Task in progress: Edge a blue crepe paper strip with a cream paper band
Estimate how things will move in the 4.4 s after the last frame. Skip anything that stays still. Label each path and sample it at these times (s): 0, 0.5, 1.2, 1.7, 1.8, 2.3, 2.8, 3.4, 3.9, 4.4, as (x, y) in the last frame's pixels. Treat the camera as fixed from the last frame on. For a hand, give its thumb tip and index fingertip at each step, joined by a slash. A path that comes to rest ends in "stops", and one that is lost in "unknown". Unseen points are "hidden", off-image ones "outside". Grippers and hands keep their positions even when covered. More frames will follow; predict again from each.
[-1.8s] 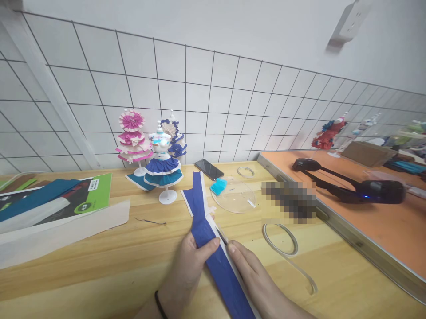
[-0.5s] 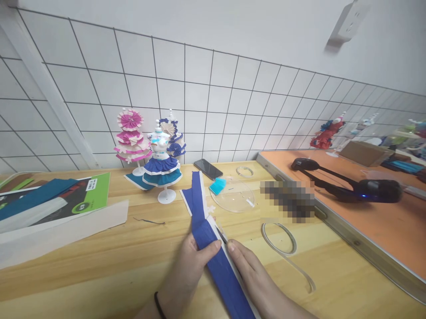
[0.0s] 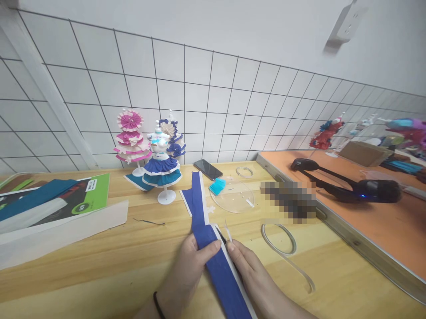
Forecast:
left hand: (223, 241)/(223, 231) (207, 221)/(218, 220) (213, 229)/(210, 212) (213, 229)/(211, 215) (213, 228)/(210, 214) (213, 229)/(210, 214) (216, 232)/(212, 216) stops
right hand: (228, 242)/(219, 255) (227, 247)/(214, 247) (226, 245)/(215, 248) (225, 245)/(213, 255) (226, 245)/(215, 259) (226, 245)/(212, 244) (226, 245)/(214, 251) (227, 244)/(215, 255) (227, 245)/(214, 245) (226, 243)/(212, 244)

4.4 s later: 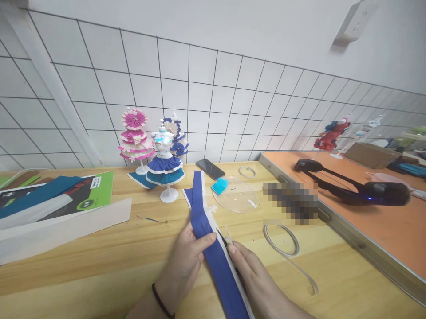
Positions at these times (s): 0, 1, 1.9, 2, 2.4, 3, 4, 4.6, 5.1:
blue crepe paper strip with cream edge: (212, 252) (205, 250) (206, 252) (207, 252) (212, 253) (209, 253) (206, 254) (203, 252) (204, 250)
black and yellow thread snips: (226, 243) (224, 247) (267, 204) (255, 218) (238, 237) (233, 244) (234, 239) (228, 245) (225, 248)
left hand: (219, 232)/(216, 215) (210, 226)/(210, 211) (203, 221)/(204, 209) (211, 227)/(212, 214) (226, 242)/(225, 228) (220, 236)/(219, 225) (213, 233)/(201, 206) (208, 227)/(204, 212) (205, 223)/(201, 208)
right hand: (228, 242)/(214, 243) (227, 248)/(229, 262) (260, 209)/(257, 208) (244, 222)/(245, 216) (225, 250)/(228, 224) (221, 260)/(224, 232) (224, 249)/(222, 232) (236, 240)/(224, 253) (231, 244)/(224, 262)

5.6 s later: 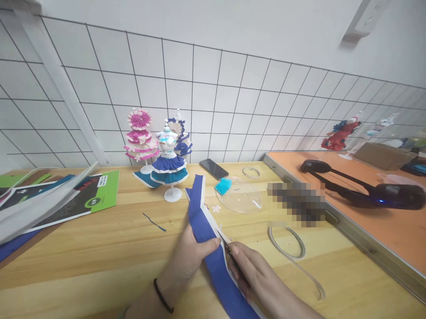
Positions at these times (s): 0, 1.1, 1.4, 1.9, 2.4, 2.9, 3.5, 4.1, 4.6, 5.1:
blue crepe paper strip with cream edge: (212, 252) (214, 254) (215, 254) (216, 254) (215, 253) (214, 253) (214, 253) (213, 252) (209, 252) (199, 255)
black and yellow thread snips: (228, 249) (228, 244) (229, 243) (229, 243) (227, 244) (228, 247) (229, 249) (233, 255) (230, 248) (237, 251)
left hand: (221, 237)/(212, 211) (225, 240)/(217, 220) (224, 239)/(217, 220) (225, 240)/(218, 219) (219, 230)/(217, 211) (218, 230)/(215, 209) (218, 231)/(214, 215) (217, 230)/(213, 218) (213, 228)/(212, 218) (193, 218)/(194, 203)
right hand: (233, 245)/(236, 275) (233, 245)/(237, 269) (234, 246)/(238, 268) (232, 245)/(237, 268) (231, 248)/(235, 269) (232, 247)/(237, 269) (231, 247)/(236, 270) (235, 244)/(237, 281) (234, 241)/(239, 278) (237, 237)/(232, 265)

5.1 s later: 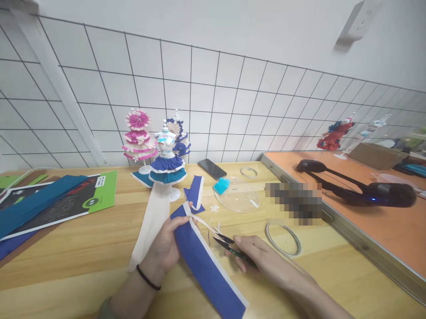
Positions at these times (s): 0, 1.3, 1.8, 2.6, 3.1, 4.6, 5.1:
blue crepe paper strip with cream edge: (197, 253) (210, 252) (210, 252) (210, 251) (210, 250) (209, 252) (206, 247)
black and yellow thread snips: (234, 249) (251, 239) (246, 242) (243, 239) (242, 236) (257, 231) (226, 249)
left hand: (192, 217)/(193, 202) (219, 234)/(217, 222) (218, 231)/(219, 225) (219, 229)/(218, 219) (220, 228)/(217, 219) (217, 228)/(212, 207) (211, 225)/(204, 204)
right hand: (234, 235)/(229, 262) (229, 246)/(233, 246) (225, 254)/(238, 255) (226, 246)/(231, 248) (225, 246)/(233, 246) (243, 229)/(253, 251) (233, 245)/(234, 268)

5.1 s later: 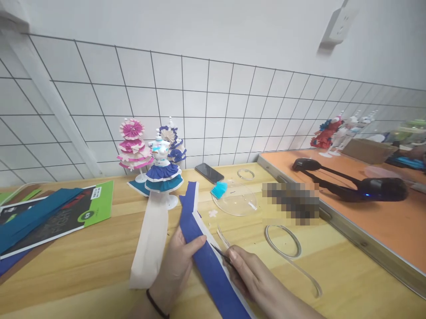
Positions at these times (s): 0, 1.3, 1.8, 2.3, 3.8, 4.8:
blue crepe paper strip with cream edge: (205, 256) (212, 257) (213, 257) stops
black and yellow thread snips: (225, 256) (224, 246) stops
left hand: (209, 232)/(202, 211) (221, 243)/(215, 226) (222, 244)/(216, 227) (222, 244)/(216, 226) (220, 242)/(214, 224) (219, 241)/(214, 225)
right hand: (232, 252)/(234, 276) (229, 248)/(227, 269) (229, 248)/(223, 264) (229, 248)/(224, 265) (228, 248)/(226, 268) (229, 245)/(223, 262)

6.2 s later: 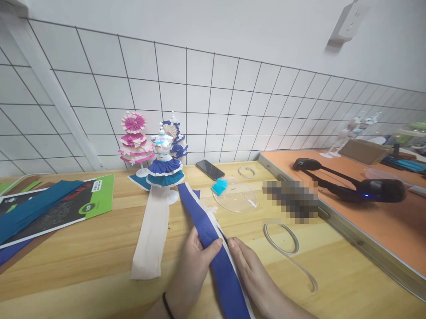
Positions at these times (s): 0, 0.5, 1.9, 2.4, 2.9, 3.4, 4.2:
left hand: (223, 238)/(218, 225) (217, 230)/(214, 213) (222, 237)/(217, 223) (221, 233)/(218, 221) (219, 232)/(216, 219) (221, 234)/(217, 221) (222, 235)/(217, 221)

